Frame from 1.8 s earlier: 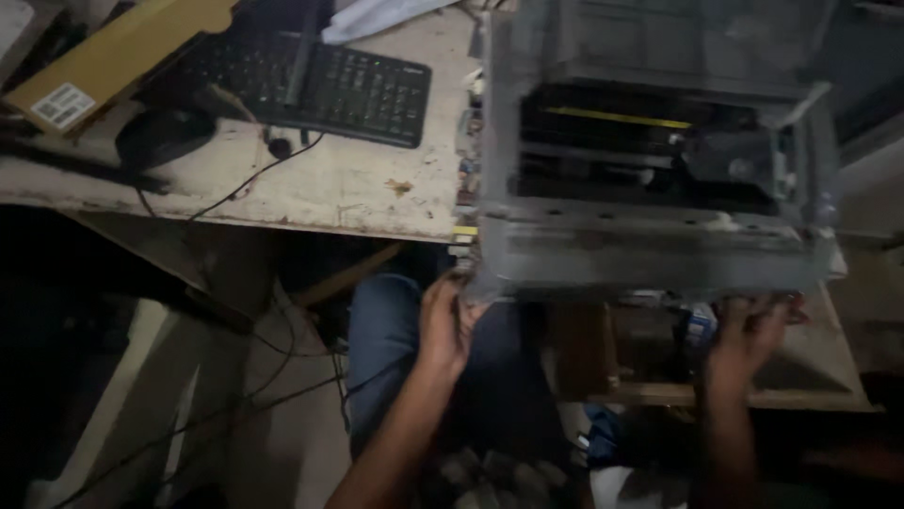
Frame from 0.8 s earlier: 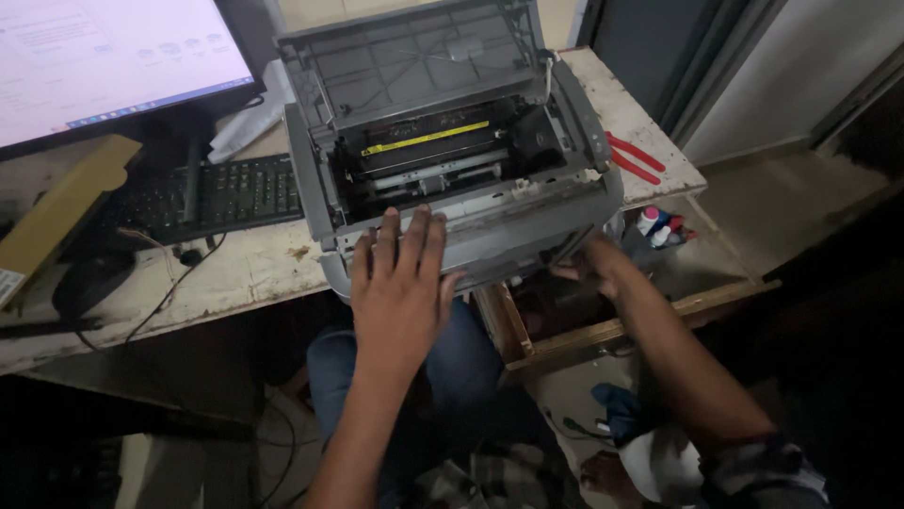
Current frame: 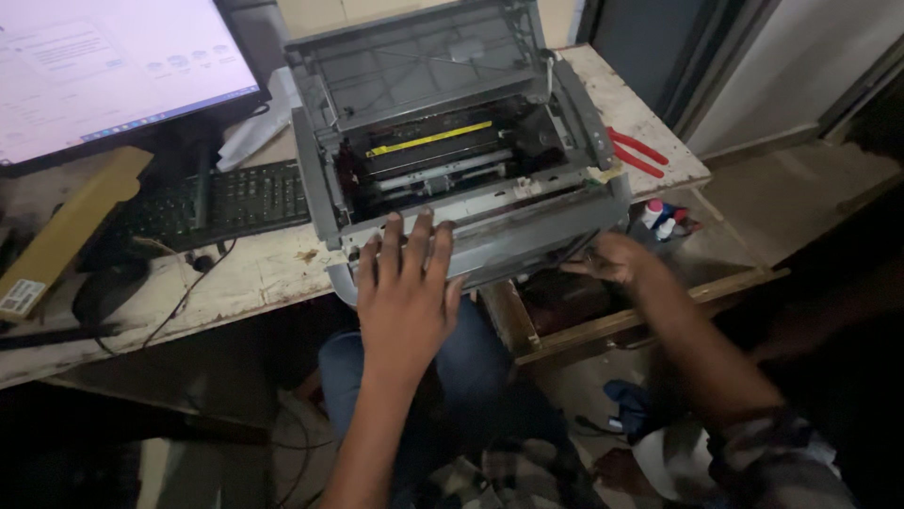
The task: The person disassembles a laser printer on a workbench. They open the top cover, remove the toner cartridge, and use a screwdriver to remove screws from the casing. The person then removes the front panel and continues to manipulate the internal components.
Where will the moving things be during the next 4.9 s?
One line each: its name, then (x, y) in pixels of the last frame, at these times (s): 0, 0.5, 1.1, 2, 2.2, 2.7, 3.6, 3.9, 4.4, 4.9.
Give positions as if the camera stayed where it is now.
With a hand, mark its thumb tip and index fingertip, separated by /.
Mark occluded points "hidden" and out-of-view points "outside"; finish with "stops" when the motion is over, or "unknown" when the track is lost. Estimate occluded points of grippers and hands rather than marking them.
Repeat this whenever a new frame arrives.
grey laser printer: (455, 177) (457, 178) (457, 181) (455, 180) (459, 182) (462, 183) (451, 173) (452, 173) (451, 168) (441, 131)
left hand: (456, 277)/(441, 223) (443, 263)/(424, 208) (456, 270)/(429, 211) (459, 264)/(435, 203) (459, 273)/(437, 209) (465, 270)/(438, 214) (459, 253)/(416, 191) (456, 254)/(417, 194) (446, 278)/(438, 183) (435, 207)/(404, 118)
right hand: (566, 223)/(548, 231) (568, 231)/(551, 234) (566, 246)/(549, 253) (598, 244)/(598, 235) (613, 268)/(613, 261) (603, 267)/(620, 282) (586, 247)/(633, 228) (504, 258)/(529, 191) (490, 239)/(527, 193) (472, 163)/(514, 119)

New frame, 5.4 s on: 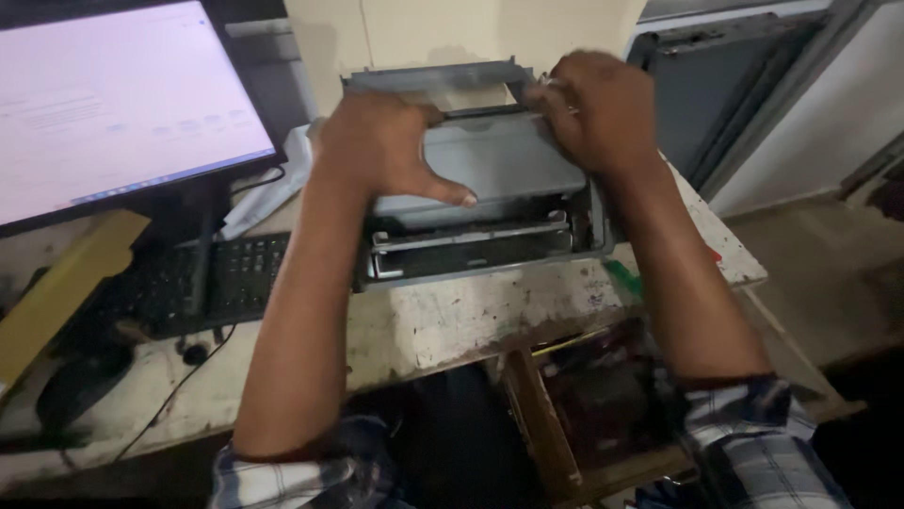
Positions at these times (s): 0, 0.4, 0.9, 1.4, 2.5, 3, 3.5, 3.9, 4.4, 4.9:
grey laser printer: (480, 184) (481, 169) (488, 166) (484, 167) (478, 162) (485, 157) (483, 159) (480, 154) stops
blue and white pen: hidden hidden (583, 275) hidden (610, 233) (603, 219) (632, 197) (626, 213) (637, 175) (595, 221)
left hand: (459, 212)/(430, 129) (456, 186)/(435, 111) (460, 182)/(434, 102) (457, 183)/(433, 102) (459, 164)/(425, 101) (465, 150)/(427, 92) (467, 100)/(404, 113) (471, 89)/(414, 94) (478, 89)/(418, 91) (493, 97)/(418, 99)
right hand: (536, 93)/(562, 95) (563, 123)/(590, 123) (571, 237)/(575, 219) (571, 236)/(607, 180) (599, 222)/(578, 183) (596, 209)/(575, 182) (603, 200)/(613, 141) (627, 179)/(628, 154) (615, 172)/(618, 152) (578, 210)/(582, 203)

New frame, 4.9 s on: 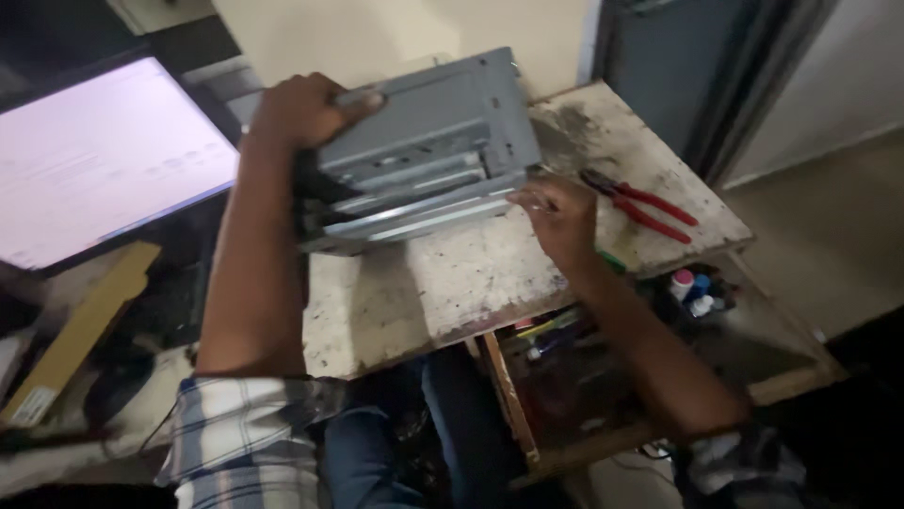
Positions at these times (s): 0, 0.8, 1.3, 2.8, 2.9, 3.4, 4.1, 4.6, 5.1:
grey laser printer: (417, 153) (412, 205) (399, 219) (398, 228) stops
green-handled screwdriver: (607, 260) (607, 260) (607, 260) (607, 260) (607, 260) (607, 260) (577, 206) (565, 210) (568, 216)
blue and white pen: (537, 202) (556, 200) (565, 204) (571, 196) stops
left hand: (398, 100)/(343, 111) (393, 132)/(360, 142) (188, 162)/(191, 142) (262, 295)/(279, 283) (260, 291)/(267, 277) (259, 295)/(283, 283) (261, 297)/(288, 287) stops
right hand: (514, 194)/(517, 187) (526, 201)/(533, 190) (537, 205)/(538, 193) (591, 210)/(600, 195) (601, 211)/(596, 194) (596, 217)/(602, 212) (583, 209)/(584, 196) (525, 248)/(557, 235) (538, 241)/(566, 236)

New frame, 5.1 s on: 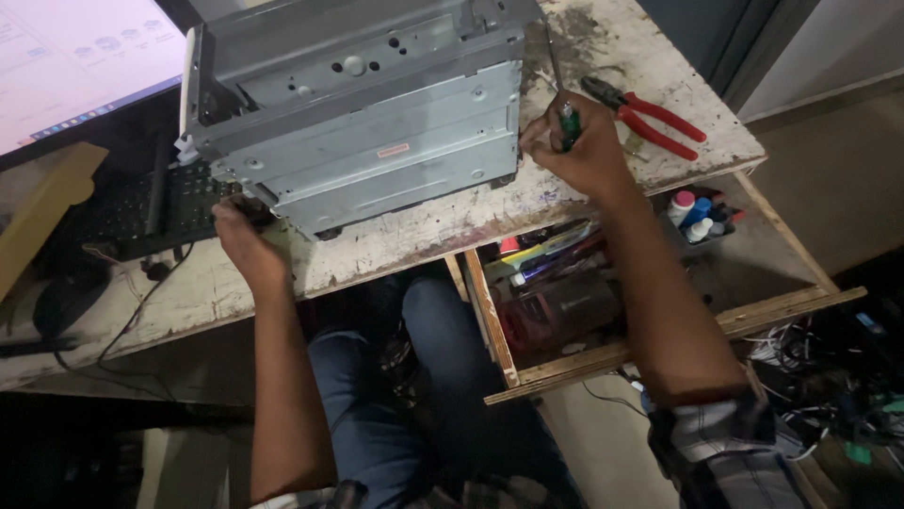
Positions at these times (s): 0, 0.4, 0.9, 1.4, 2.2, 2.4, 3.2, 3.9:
green-handled screwdriver: (565, 107) (558, 111) (621, 80) (602, 102) (598, 99) (595, 94) (571, 207) (583, 241)
thin coloured wire with connector: (110, 260) (110, 260) (110, 260) (110, 260) (65, 266) (69, 262) (59, 274) (59, 274)
left hand: (213, 200)/(252, 197) (210, 202)/(248, 191) (214, 193)/(252, 186) (239, 255)/(254, 255) (129, 274)/(109, 256) (132, 262)/(117, 254) (488, 197)/(496, 186) (517, 175)/(523, 159)
right hand: (529, 148)/(561, 140) (513, 156)/(546, 144) (582, 87)/(600, 84) (583, 109)/(585, 96) (586, 117)/(588, 116) (574, 115)/(585, 109) (573, 224)/(584, 201) (584, 258)/(600, 231)

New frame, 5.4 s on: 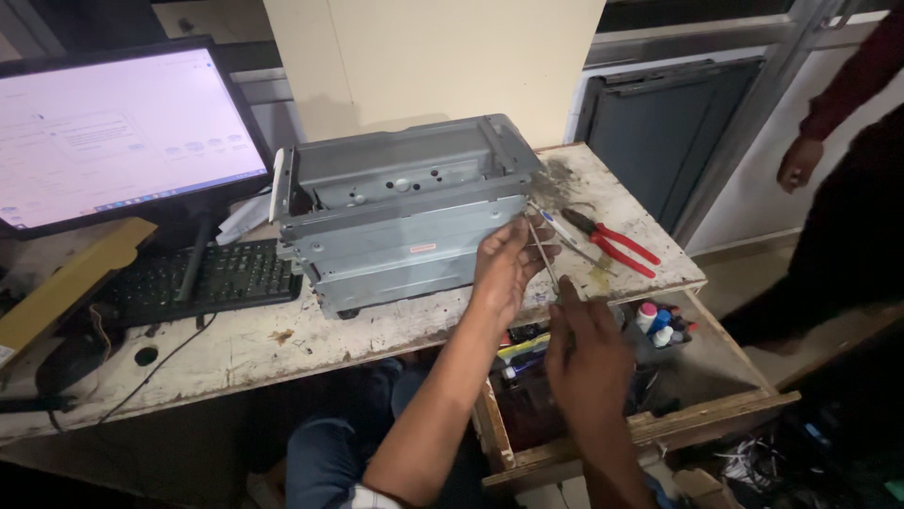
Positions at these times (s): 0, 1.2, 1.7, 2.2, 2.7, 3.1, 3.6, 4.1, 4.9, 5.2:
left hand: (522, 224)/(540, 224) (544, 245)/(559, 244) (534, 241)/(553, 240) (535, 242)/(549, 241) (543, 235)/(555, 236) (542, 236)/(553, 240) (500, 220)/(485, 183) (507, 209)/(499, 175) (492, 197)/(501, 178) (487, 203)/(494, 180)
right hand: (558, 313)/(562, 281) (559, 282)/(584, 267) (570, 320)/(594, 299) (567, 333)/(596, 324) (577, 331)/(612, 305) (577, 332)/(598, 331) (561, 339)/(588, 316) (550, 325)/(575, 310) (542, 329)/(562, 317) (552, 330)/(576, 315)

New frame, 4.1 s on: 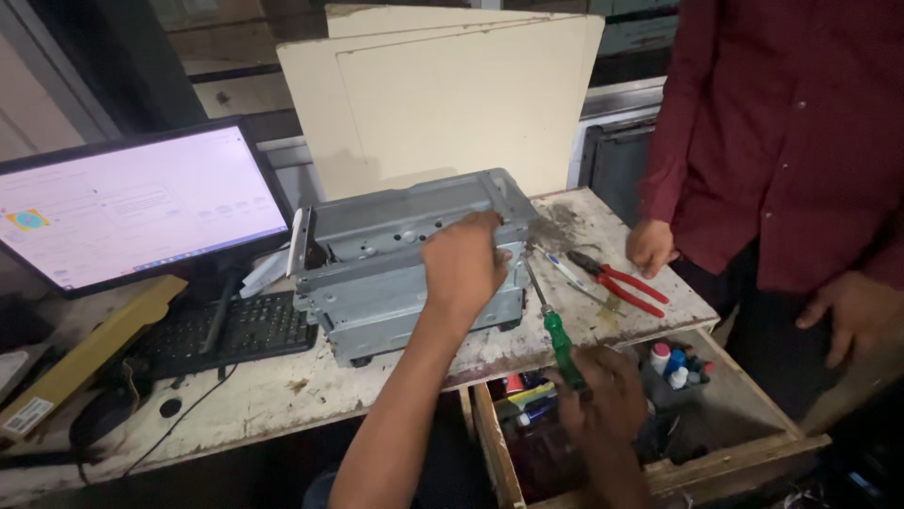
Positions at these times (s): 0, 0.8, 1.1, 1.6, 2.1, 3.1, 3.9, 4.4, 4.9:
green-handled screwdriver: (554, 324) (548, 325) (555, 326) (567, 321) (559, 320) (568, 312) (573, 318) (560, 305) (548, 303)
left hand: (506, 256)/(497, 225) (490, 245)/(499, 227) (487, 251)/(493, 230) (505, 256)/(495, 234) (503, 258)/(490, 235) stops
right hand: (553, 368)/(576, 353) (548, 373)/(565, 359) (556, 373)/(578, 358) (577, 349)/(597, 354) (555, 335)/(577, 334) (559, 322)/(580, 324) (570, 314)/(575, 307) (566, 318)/(567, 323) (549, 336)/(550, 306)

